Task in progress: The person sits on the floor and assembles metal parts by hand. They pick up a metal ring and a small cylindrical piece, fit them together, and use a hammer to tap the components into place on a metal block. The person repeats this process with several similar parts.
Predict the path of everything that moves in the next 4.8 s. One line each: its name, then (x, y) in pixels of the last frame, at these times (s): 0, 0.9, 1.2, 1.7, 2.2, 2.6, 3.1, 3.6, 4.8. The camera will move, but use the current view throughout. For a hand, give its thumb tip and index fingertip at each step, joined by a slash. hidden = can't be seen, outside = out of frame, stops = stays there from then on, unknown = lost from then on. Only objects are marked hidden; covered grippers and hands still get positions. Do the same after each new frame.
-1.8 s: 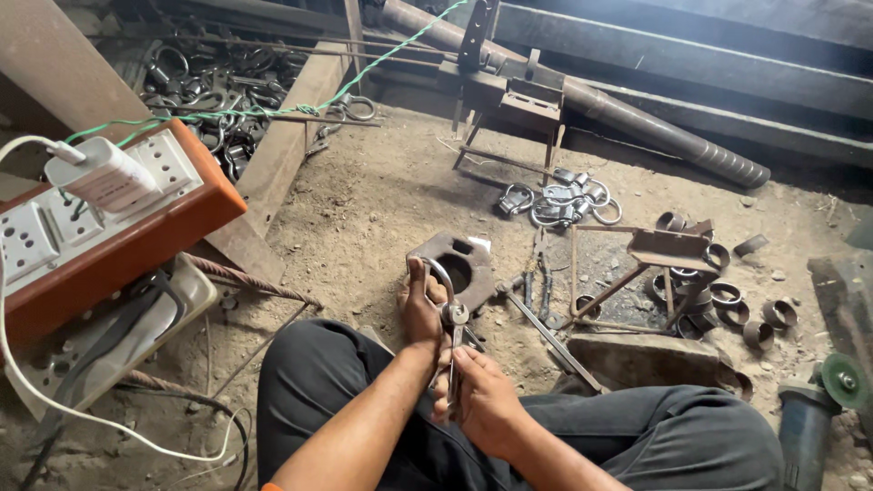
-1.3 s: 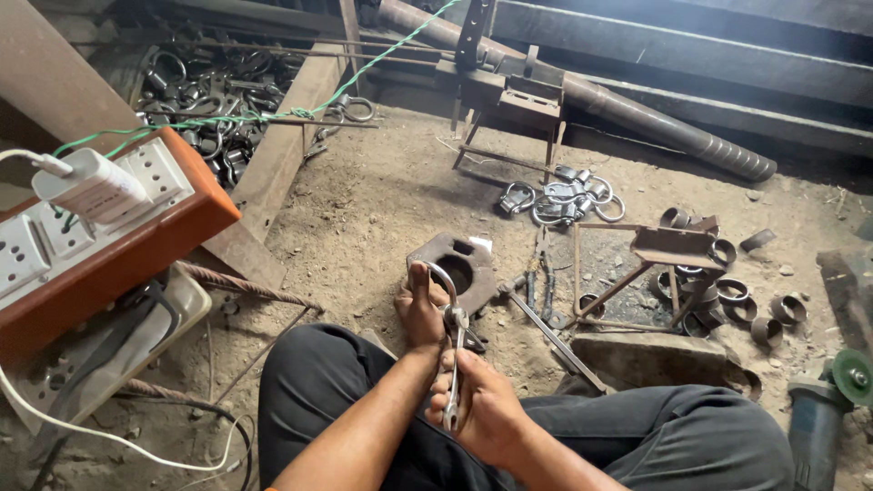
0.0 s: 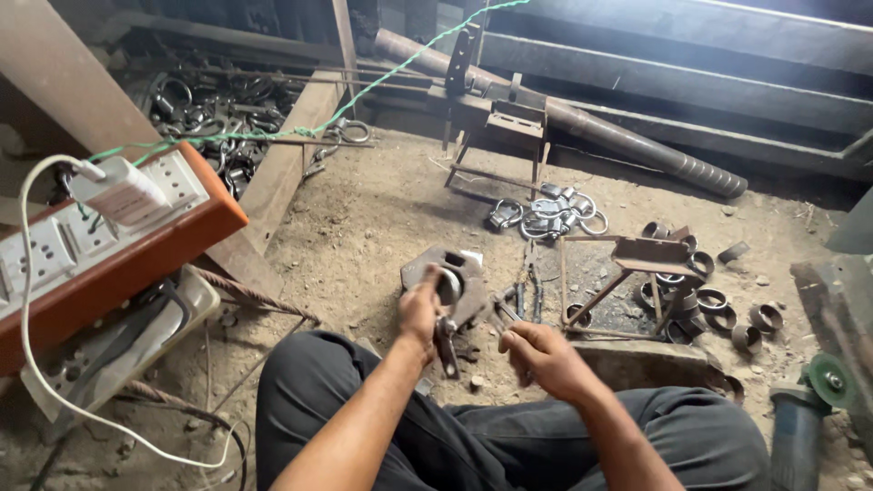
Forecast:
steel shackle ring: (447, 285) (434, 290) (457, 301) (448, 287) (443, 291) (458, 298) stops
folded metal strap with cylindrical bushing: (446, 346) (441, 347) (436, 369) (452, 351) (450, 352) (457, 359) (457, 356) (457, 354) (455, 349)
open-ended wrench: (516, 325) (439, 376) (479, 358) (481, 341) (503, 324) (483, 337) (484, 335) (484, 333) (500, 322)
left hand: (432, 263)/(439, 293) (412, 273)/(427, 297) (445, 284)/(451, 296) (435, 270)/(436, 301) (429, 273)/(431, 297) (437, 283)/(448, 303) (434, 282)/(445, 302) stops
right hand: (503, 335)/(502, 354) (451, 359)/(436, 370) (482, 366)/(482, 372) (495, 346)/(494, 342) (488, 338)/(487, 336) (461, 339)/(466, 330) (467, 344)/(471, 328) (467, 339)/(471, 333) (471, 332)/(481, 328)

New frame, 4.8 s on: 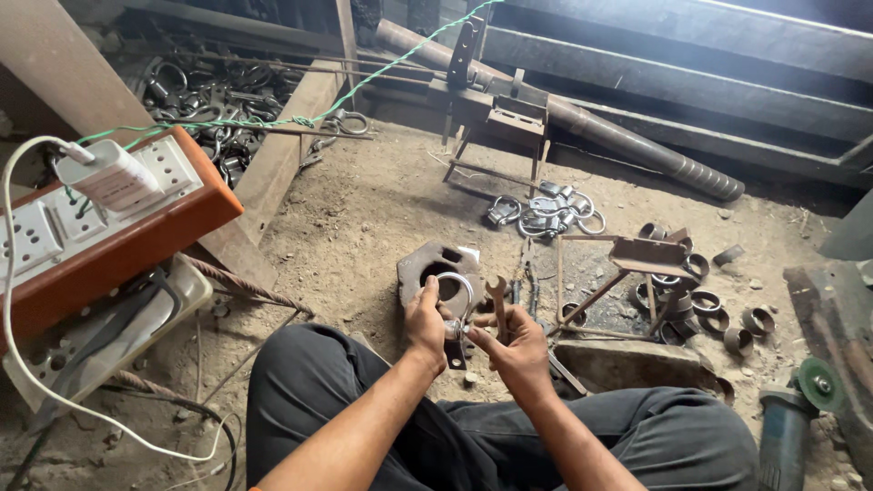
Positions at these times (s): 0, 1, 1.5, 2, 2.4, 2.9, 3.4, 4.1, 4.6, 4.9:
steel shackle ring: (453, 295) (452, 295) (454, 293) (455, 294) (453, 293) (443, 288) (450, 296) (459, 299) (477, 301) (494, 291)
folded metal strap with cylindrical bushing: (454, 346) (453, 345) (454, 345) (455, 346) (453, 345) (454, 349) (452, 359) (459, 361) (469, 357) (481, 348)
open-ended wrench: (501, 321) (502, 320) (493, 325) (499, 324) (507, 319) (515, 321) (516, 333) (537, 326) (505, 322) (526, 317)
left hand: (430, 277)/(441, 294) (430, 278)/(444, 291) (430, 278)/(444, 292) (430, 278)/(445, 292) (430, 276)/(442, 291) (421, 275)/(436, 292) (431, 271)/(451, 292) (443, 281)/(454, 300) (476, 304)/(480, 302) (475, 310)/(484, 307)
right hand: (471, 330)/(481, 326) (475, 329)/(483, 328) (468, 333)/(476, 325) (471, 331)/(481, 328) (479, 329)/(487, 324) (507, 321)/(500, 315) (520, 341)/(515, 327) (507, 335)/(506, 332) (478, 331)/(482, 323) (499, 320)/(501, 317)

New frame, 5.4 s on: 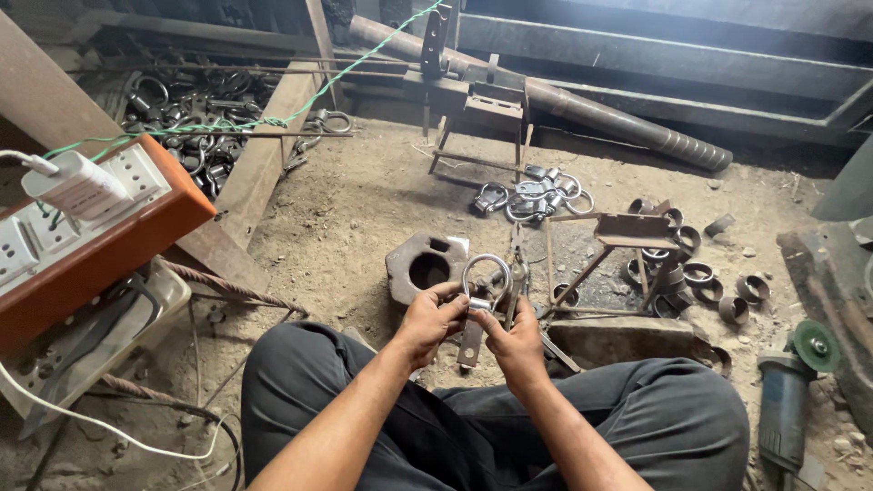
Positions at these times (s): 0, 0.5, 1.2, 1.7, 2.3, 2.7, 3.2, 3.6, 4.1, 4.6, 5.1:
steel shackle ring: (486, 277) (491, 271) (552, 247) (471, 271) (470, 306) (469, 318) (468, 334) stops
folded metal strap with cylindrical bushing: (473, 333) (490, 326) (539, 301) (488, 326) (507, 323) (486, 324) (466, 295) (471, 296) (457, 274) (438, 287) (435, 293)
open-ended wrench: (514, 303) (520, 295) (574, 287) (507, 292) (533, 289) (518, 292) (662, 298) (572, 319) (520, 289) (554, 327) hidden
small metal-handled hammer: (550, 345) (550, 345) (550, 345) (550, 345) (550, 345) (550, 345) (550, 345) (550, 345) (550, 345) (550, 345) (486, 309)
steel bolt: hidden hidden (482, 307) (487, 327) (492, 350) stops
left hand: (467, 298)/(472, 288) (467, 289)/(475, 289) (476, 301)/(477, 310) (459, 272)/(466, 283) (477, 311)/(477, 316) (492, 314)/(494, 305) (465, 285)/(476, 294) (461, 286)/(491, 296) (453, 280)/(468, 284) (440, 302)/(434, 295) (431, 306)/(426, 302)
right hand: (476, 312)/(488, 299) (488, 306)/(495, 293) (546, 278)/(553, 273) (484, 308)/(482, 287) (511, 296)/(516, 282) (499, 301)/(503, 288) (604, 312)/(595, 298) (542, 318)/(527, 303) (519, 312)/(513, 312) (511, 334)/(528, 309) (526, 311)/(530, 310)

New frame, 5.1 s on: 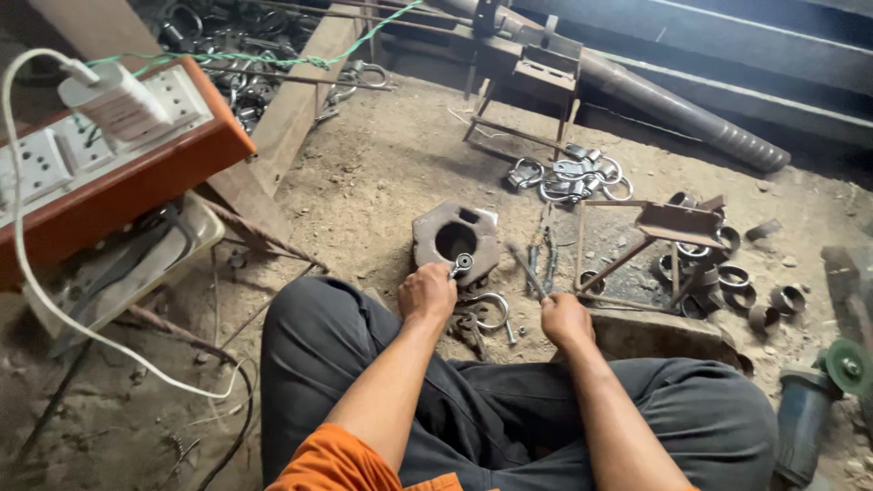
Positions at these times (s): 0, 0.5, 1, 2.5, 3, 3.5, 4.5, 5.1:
small metal-handled hammer: (537, 286) (502, 290) (506, 292) (528, 260) (511, 273) (509, 291) (505, 291) (509, 276)
left hand: (453, 280)/(448, 275) (450, 278)/(446, 282) (446, 278)/(446, 281) (445, 279)/(447, 283) (451, 282)/(444, 282) (467, 261)/(473, 268) (445, 276)/(450, 282) (443, 276)/(447, 278)
right hand: (547, 296)/(551, 296) (515, 301)/(513, 305) (518, 304)/(515, 313) (533, 294)/(526, 315) (521, 303)/(517, 318) (516, 314)/(509, 331) (520, 309)/(517, 324) (516, 306)/(516, 322)

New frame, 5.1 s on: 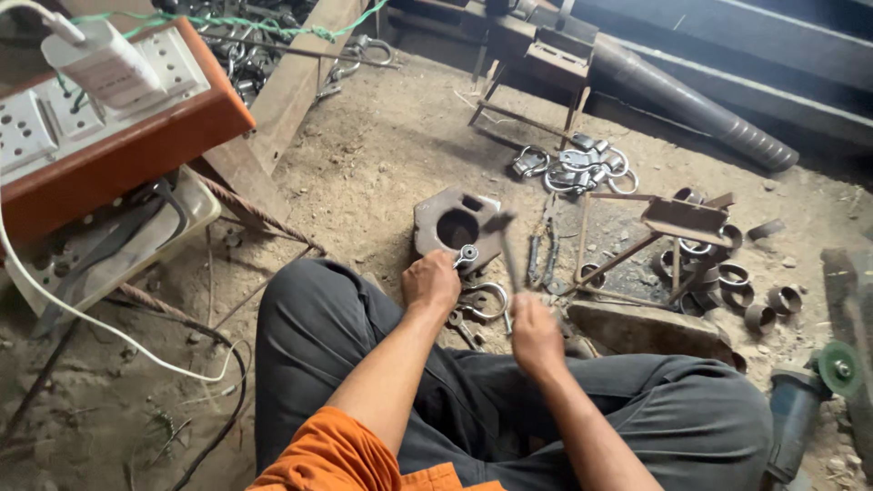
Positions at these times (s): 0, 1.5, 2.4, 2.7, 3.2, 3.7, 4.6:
folded metal strap with cylindrical bushing: (464, 256) (505, 258) (534, 262) (531, 264) (534, 255) (527, 261) (472, 241)
small metal-handled hammer: (513, 267) hidden (589, 299) stops
left hand: (443, 265)/(448, 267) (526, 257)/(523, 247) (522, 250)/(524, 238) (517, 249)/(511, 251) (517, 250)/(521, 234) (524, 250)/(523, 250) (460, 201)/(467, 201)
right hand: (517, 298)/(515, 313) (521, 264)/(513, 265) (533, 265)/(539, 257) (533, 265)/(538, 256) (539, 263)/(535, 257) (521, 271)/(524, 250) (509, 326)/(513, 313)

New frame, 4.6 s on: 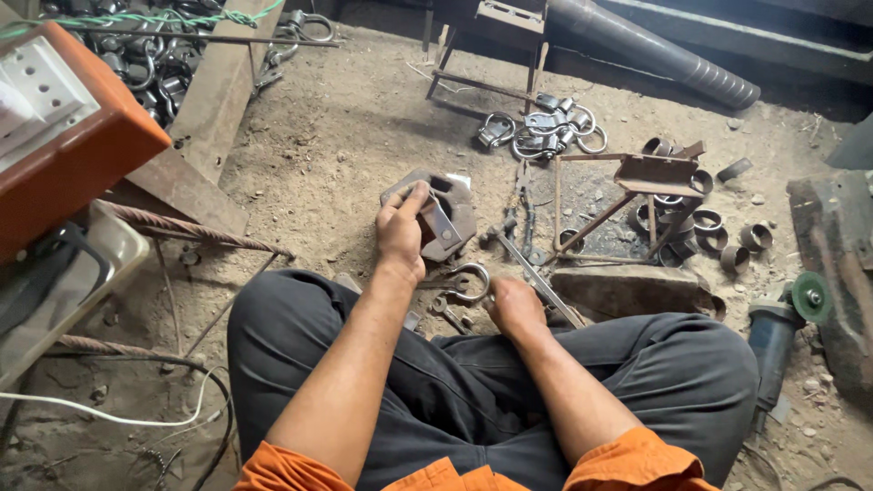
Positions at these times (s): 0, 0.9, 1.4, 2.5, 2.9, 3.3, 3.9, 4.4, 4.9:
steel shackle ring: (468, 282) (475, 259) (526, 252) (521, 265) (520, 265) (520, 264) (498, 228) (448, 209) (448, 210)
folded metal strap with cylindrical bushing: (438, 224) (435, 226) (473, 252) (477, 268) (478, 269) (477, 268) (472, 294) stops
left hand: (419, 184)/(426, 182) (430, 203)/(428, 196) (472, 260)/(479, 239) (477, 279)/(493, 256) (477, 280)/(492, 257) (475, 281)/(490, 257) (475, 241)/(479, 235) (433, 213)/(433, 213) (430, 212)/(436, 214)
right hand: (487, 303)/(489, 290) (492, 261)/(494, 264) (538, 221)/(527, 232) (525, 231)/(511, 238) (525, 232)/(511, 236) (527, 231)/(514, 237) (531, 220)/(518, 219) (525, 244)/(526, 240) (512, 273)/(525, 264)

